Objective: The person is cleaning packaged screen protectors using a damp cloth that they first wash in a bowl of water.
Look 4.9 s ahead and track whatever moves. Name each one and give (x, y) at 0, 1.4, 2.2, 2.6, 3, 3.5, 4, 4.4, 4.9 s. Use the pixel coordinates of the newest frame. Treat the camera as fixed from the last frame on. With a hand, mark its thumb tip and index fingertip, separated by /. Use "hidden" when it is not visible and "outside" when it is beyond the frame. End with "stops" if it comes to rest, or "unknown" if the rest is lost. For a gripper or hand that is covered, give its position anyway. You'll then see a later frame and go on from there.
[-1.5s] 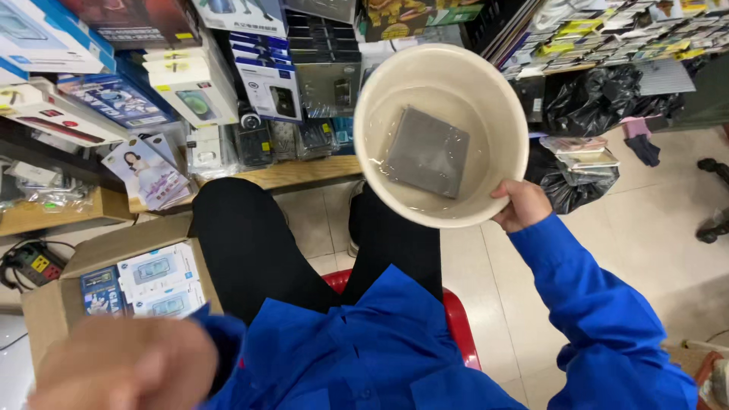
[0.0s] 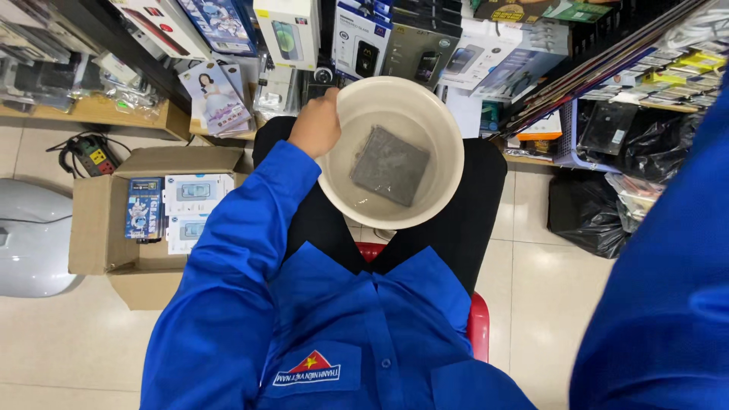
gray cleaning cloth: (390, 166) (384, 145) (385, 143) (383, 149) (379, 152) (380, 154) (381, 149) stops
left hand: (335, 110)/(337, 92) (345, 272)/(345, 272) (378, 154)/(367, 133) (378, 140)/(361, 134) (368, 131)/(358, 132) (378, 125)/(379, 138) (380, 122)/(387, 132) (375, 124)/(365, 131) (370, 116)/(362, 128)

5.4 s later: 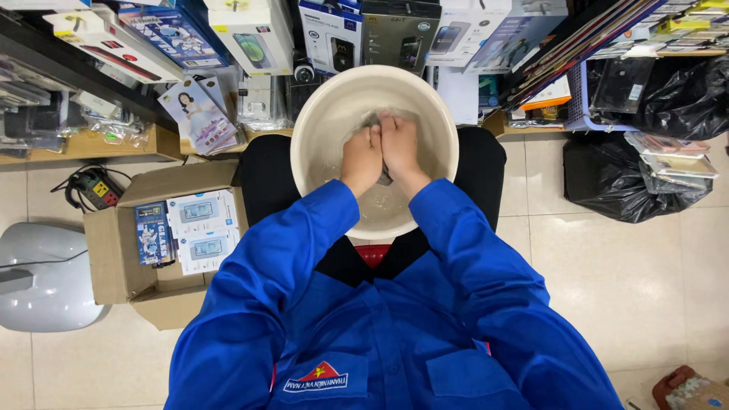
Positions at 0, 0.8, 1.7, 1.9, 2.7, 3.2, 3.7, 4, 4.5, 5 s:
gray cleaning cloth: (380, 148) (373, 151) (376, 161) (370, 151) (374, 159) (380, 158) (372, 144) (373, 130) (384, 153) (373, 151)
left hand: (370, 121)/(378, 139) (362, 142)/(343, 123) (365, 128)/(376, 137) (363, 120)/(375, 130) (360, 156)/(362, 127) (369, 157)/(366, 124) (369, 138)/(368, 129) (383, 156)/(366, 94) (382, 150)/(386, 117) (367, 159)/(364, 136)
right hand: (383, 117)/(374, 132) (377, 148)/(395, 139) (378, 121)/(375, 135) (375, 124)/(370, 139) (384, 154)/(391, 140) (380, 145)/(381, 138) (382, 142)/(378, 115) (372, 116)/(371, 110) (368, 146)/(376, 135) (377, 155)/(385, 147)

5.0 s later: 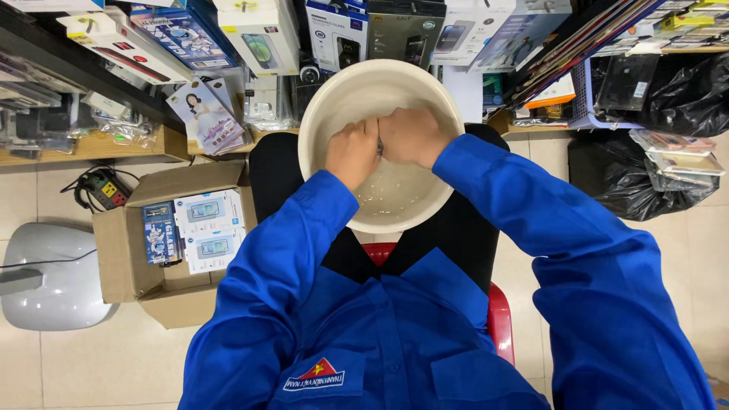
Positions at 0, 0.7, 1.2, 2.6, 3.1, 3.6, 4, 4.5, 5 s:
gray cleaning cloth: (379, 146) (377, 139) (417, 144) (378, 156) (386, 117) (382, 147) (372, 144) (366, 145) (382, 125)
left hand: (373, 154)/(370, 132) (385, 153)/(379, 144) (387, 144)/(407, 111) (394, 168)/(384, 167) (377, 140)/(372, 92) (379, 154)/(378, 133) (378, 163)/(377, 163) (369, 168)/(360, 158) (377, 148)/(363, 115)
right hand: (383, 150)/(391, 142) (391, 134)/(391, 131) (393, 159)/(404, 146) (377, 133)/(385, 139) (400, 146)/(420, 142) (388, 172)/(399, 159) (379, 130)/(389, 138) (372, 116)/(378, 130) (397, 142)/(405, 139)

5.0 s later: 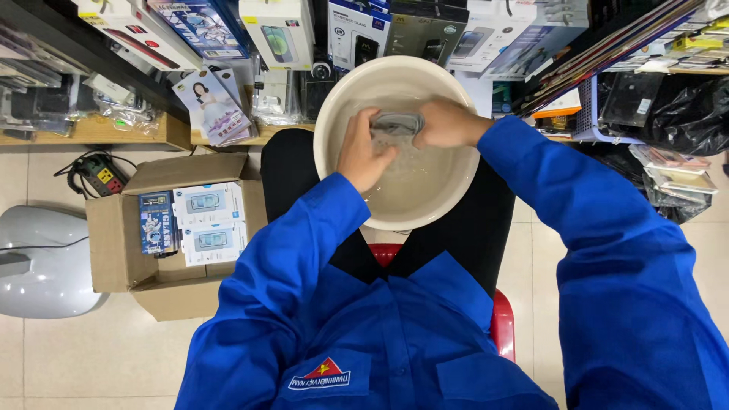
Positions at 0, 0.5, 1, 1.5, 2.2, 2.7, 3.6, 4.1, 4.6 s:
gray cleaning cloth: (398, 123) (398, 133) (401, 163) (398, 153) (400, 184) (379, 168) (421, 147) (383, 177) (371, 162)
left hand: (391, 146)/(379, 112) (365, 165)/(367, 146) (358, 193)/(359, 172) (371, 181)/(368, 156) (388, 175)/(385, 165) (388, 177)/(380, 172) (390, 171)/(409, 143) (374, 175)/(371, 172) (381, 175)/(373, 167)
right hand: (411, 141)/(419, 139) (414, 157)/(427, 156) (415, 184)/(424, 179) (413, 175)/(427, 170) (391, 197)/(406, 186) (390, 155)/(390, 155) (412, 172)/(431, 171) (383, 185)/(397, 182) (381, 140)/(381, 143)

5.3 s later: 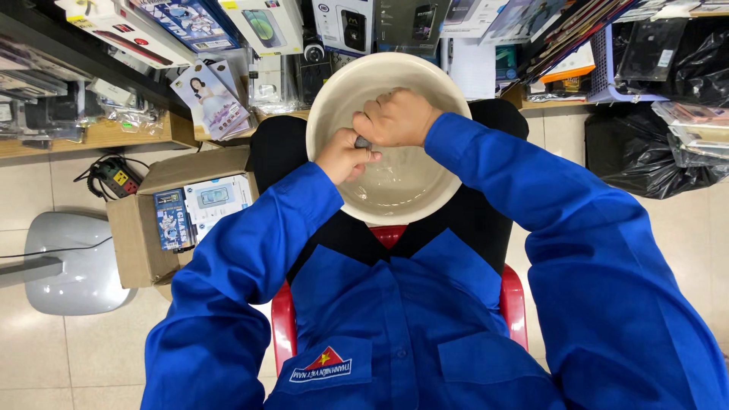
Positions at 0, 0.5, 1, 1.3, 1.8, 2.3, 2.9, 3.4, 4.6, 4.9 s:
cream plastic bowl: (390, 139) (390, 139) (390, 139) (390, 139) (390, 139) (390, 139) (390, 139) (386, 136) (624, 119) (582, 167)
gray cleaning cloth: (363, 141) (371, 127) (341, 117) (348, 95) (328, 140) (350, 136) (357, 132) (308, 94) (338, 82) (349, 90)
left hand: (384, 155)/(362, 157) (368, 128)/(370, 132) (380, 144)/(380, 123) (363, 132)/(360, 107) (330, 108)/(349, 108) (339, 108)/(357, 113) (350, 112)/(360, 106) (296, 65)/(299, 58) (321, 58)/(318, 60) (338, 69)/(344, 64)
right hand: (364, 116)/(369, 119) (385, 134)/(370, 105) (368, 111)/(348, 93) (382, 121)/(364, 114) (309, 170)/(294, 130) (371, 165)/(357, 143) (390, 72)/(396, 55) (418, 91)/(426, 83) (667, 166)/(679, 164) (593, 211)/(600, 214)

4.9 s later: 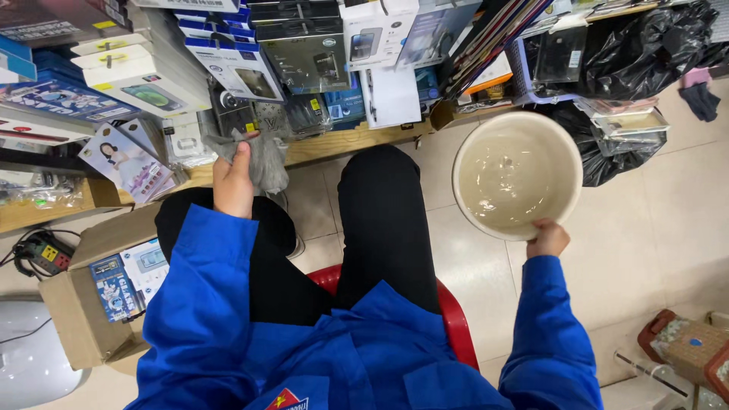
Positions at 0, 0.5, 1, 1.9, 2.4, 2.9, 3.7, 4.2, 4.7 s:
cream plastic bowl: (517, 175) (475, 187) (465, 173) (457, 176) stops
gray cleaning cloth: (260, 159) (272, 161) (272, 165) (265, 147) (284, 143) (263, 150) (285, 161) (270, 162) (262, 162)
left hand: (243, 142)/(250, 133) (263, 146)/(271, 138) (256, 144)/(273, 139) (262, 158)/(257, 138) (224, 143)/(193, 129) (309, 179)/(309, 173) (267, 141)/(265, 144) (195, 128)/(216, 122) (171, 184)/(159, 176)
right hand: (533, 218)/(540, 219) (472, 218)/(480, 223) (458, 204)/(458, 210) (284, 136)/(283, 129) (313, 112)/(314, 124) (260, 197)/(263, 194) (297, 140)/(291, 121) (330, 102)/(292, 124) (332, 169)/(326, 121)

